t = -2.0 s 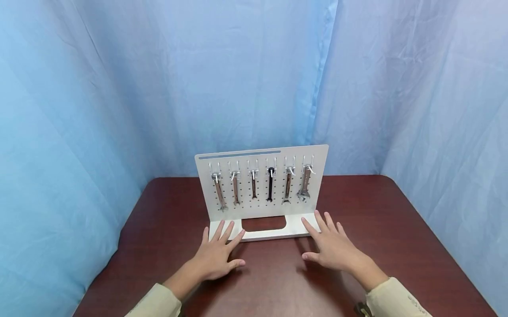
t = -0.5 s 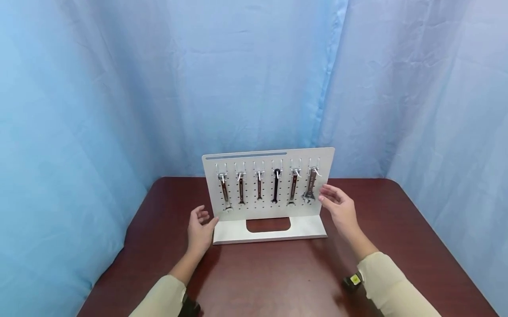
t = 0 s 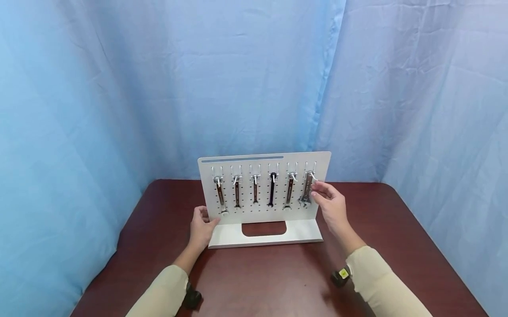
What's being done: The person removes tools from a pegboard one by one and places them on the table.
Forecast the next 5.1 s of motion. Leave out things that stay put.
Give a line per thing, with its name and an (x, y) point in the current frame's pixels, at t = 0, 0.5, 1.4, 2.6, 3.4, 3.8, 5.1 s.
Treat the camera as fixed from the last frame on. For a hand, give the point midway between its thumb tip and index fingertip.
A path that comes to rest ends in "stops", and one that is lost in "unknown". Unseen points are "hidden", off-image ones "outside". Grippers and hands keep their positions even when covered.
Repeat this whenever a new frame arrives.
silver adjustable wrench: (307, 188) (304, 190) (317, 201) (338, 215) (337, 224) (337, 225) hidden
right hand: (315, 187) (309, 187) (319, 191) (340, 203) (338, 213) (338, 215) (326, 192)

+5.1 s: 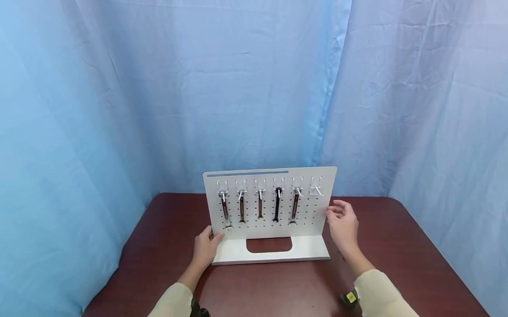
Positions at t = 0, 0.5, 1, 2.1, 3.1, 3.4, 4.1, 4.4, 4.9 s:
long silver combination wrench: (295, 206) (295, 206) (293, 208) (302, 222) (305, 227) (311, 228) (334, 228) (342, 230) (355, 232)
right hand: (332, 206) (307, 202) (299, 201) (304, 209) (306, 211) (312, 212) (335, 213) (342, 214) (356, 216)

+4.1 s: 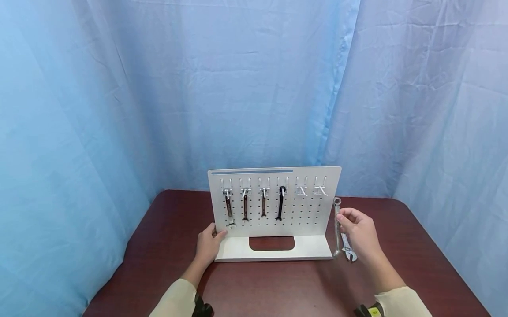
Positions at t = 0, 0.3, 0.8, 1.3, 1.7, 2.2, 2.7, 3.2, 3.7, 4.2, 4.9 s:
long silver combination wrench: (337, 228) (345, 230) (359, 233) (363, 241) (360, 243) (357, 242) (357, 243) (358, 248) stops
right hand: (339, 214) (346, 215) (360, 217) (365, 226) (363, 230) (360, 232) (361, 230) (347, 215) (307, 210) (288, 203) (281, 204)

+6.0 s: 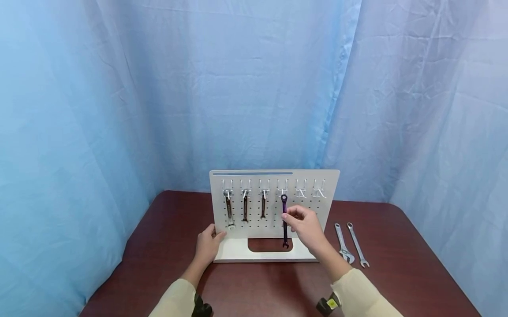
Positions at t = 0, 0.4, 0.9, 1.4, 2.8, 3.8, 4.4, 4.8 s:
purple combination wrench: (285, 222) (291, 225) (323, 226) (349, 224) (368, 242) (372, 248) stops
right hand: (286, 215) (292, 218) (322, 217) (347, 217) (370, 238) (332, 217) (273, 206) (266, 205)

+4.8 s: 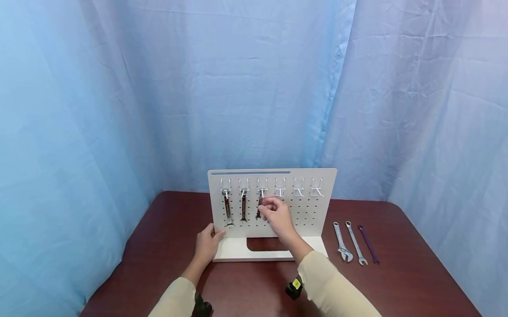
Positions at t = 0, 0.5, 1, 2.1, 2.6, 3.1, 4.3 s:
small silver combination wrench: (260, 205) (261, 212) (264, 217) (294, 230) (329, 236) (363, 234) (377, 243)
right hand: (264, 204) (265, 207) (267, 211) (294, 222) (330, 228) (366, 230) (385, 244)

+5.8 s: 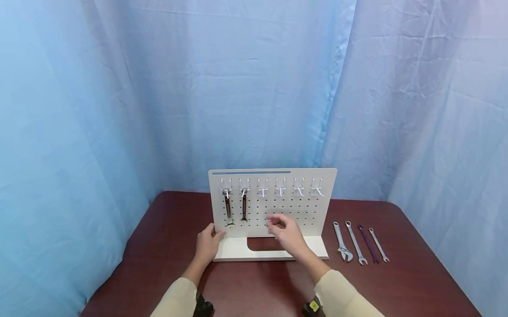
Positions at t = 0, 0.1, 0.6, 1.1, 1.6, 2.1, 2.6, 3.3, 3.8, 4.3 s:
medium silver combination wrench: (244, 206) (244, 206) (241, 207) (240, 215) (239, 223) (250, 233) (288, 241) (351, 248) (385, 244) (392, 244)
right hand: (271, 220) (264, 218) (247, 206) (244, 208) (243, 213) (251, 223) (288, 232) (349, 243) (385, 238) (392, 239)

